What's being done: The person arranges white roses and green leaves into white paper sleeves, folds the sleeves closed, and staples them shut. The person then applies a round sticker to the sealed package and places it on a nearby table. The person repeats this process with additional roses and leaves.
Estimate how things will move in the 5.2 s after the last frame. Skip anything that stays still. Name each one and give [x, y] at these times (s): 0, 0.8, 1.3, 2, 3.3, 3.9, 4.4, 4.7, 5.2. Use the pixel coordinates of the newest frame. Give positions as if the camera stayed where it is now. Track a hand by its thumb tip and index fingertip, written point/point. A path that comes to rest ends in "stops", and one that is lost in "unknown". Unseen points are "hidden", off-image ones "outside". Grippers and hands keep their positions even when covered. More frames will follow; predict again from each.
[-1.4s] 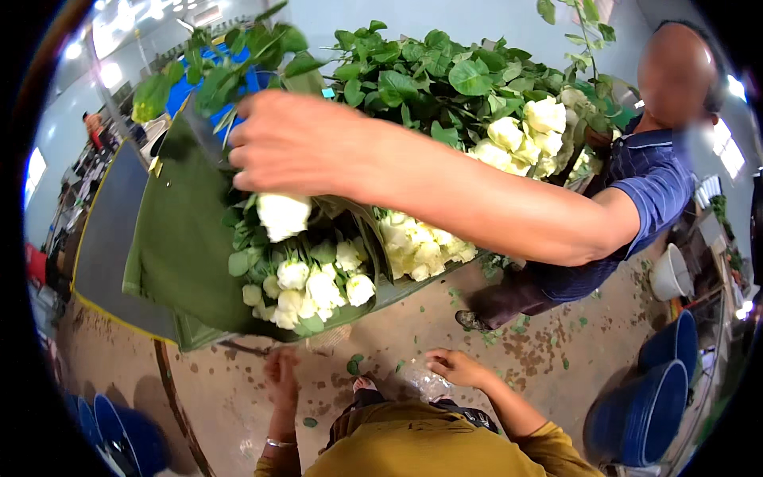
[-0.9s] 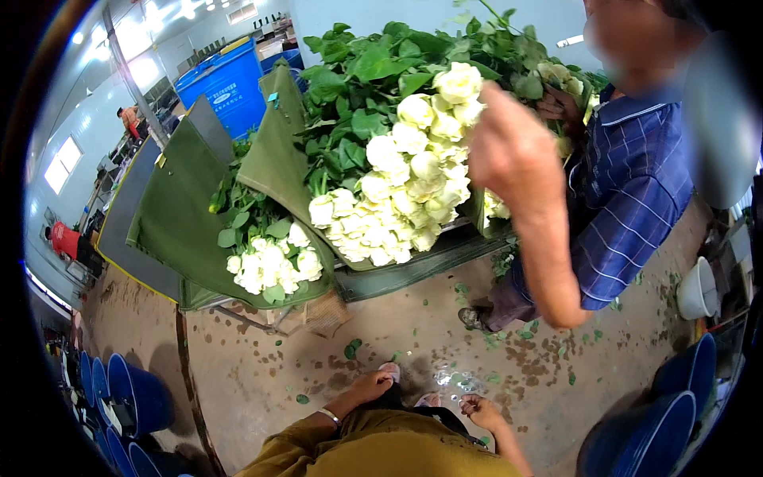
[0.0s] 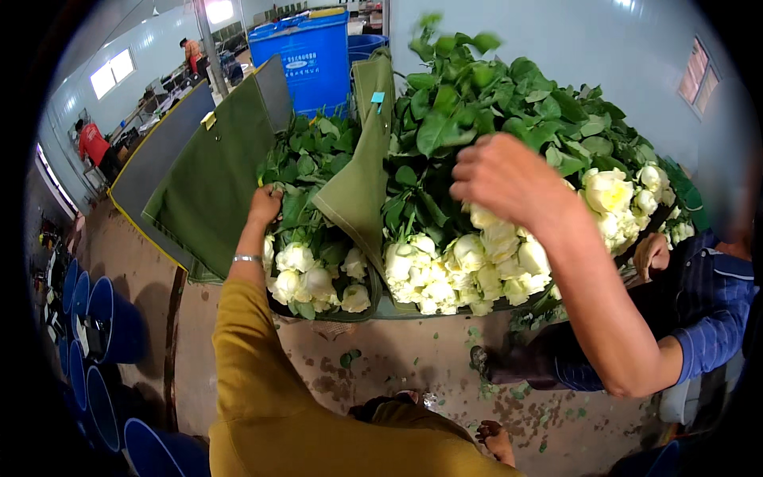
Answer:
bunch of white roses with leafy stems: [463, 227] [463, 227] [463, 227] [463, 227] [467, 193] [506, 180] [478, 201] [500, 210] [469, 204]
left hand: [280, 196]/[278, 197] [339, 274]/[352, 262] [605, 376]/[606, 373] [519, 269]/[518, 249] [395, 184]/[385, 163] [524, 140]/[507, 109] [431, 166]/[432, 159] [468, 122]/[450, 133] [424, 143]/[405, 133]
right hand: [483, 429]/[481, 426] [496, 425]/[495, 417] [532, 452]/[529, 449] [536, 413]/[534, 410] [533, 383]/[531, 378] [534, 366]/[531, 364] [530, 376]/[528, 376] [531, 378]/[529, 376] [527, 387]/[524, 378]

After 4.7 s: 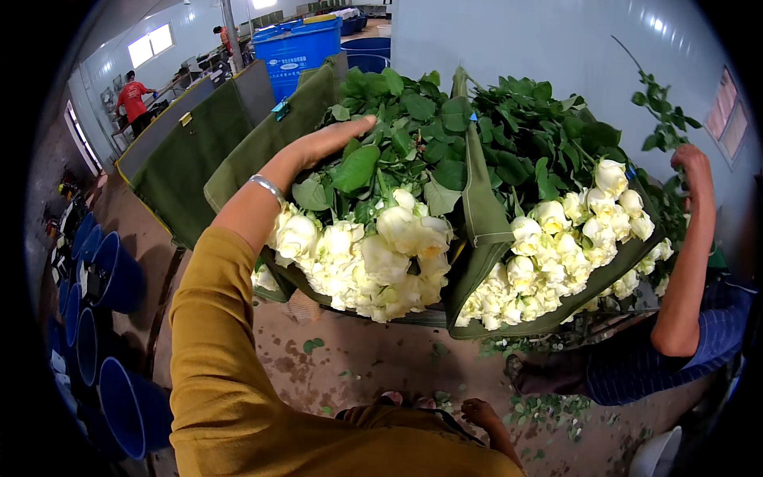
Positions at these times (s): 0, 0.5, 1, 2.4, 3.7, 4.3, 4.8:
bunch of white roses with leafy stems: [367, 215] [365, 207] [397, 243] [397, 243] hidden hidden hidden
pile of white roses with leafy stems: [641, 272] [641, 272] [641, 272] [641, 272] [640, 212] [653, 220] [619, 220]
left hand: [370, 124]/[373, 136] [348, 145]/[346, 135] [367, 179]/[370, 167] [649, 212]/[652, 189] [649, 226]/[650, 189] [659, 222]/[647, 213] [653, 231]/[642, 222]
right hand: [462, 407]/[464, 404] [461, 415]/[462, 405] [454, 423]/[456, 414] [549, 420]/[547, 418] [620, 184]/[616, 178] [650, 193]/[640, 192] [612, 238]/[603, 252]

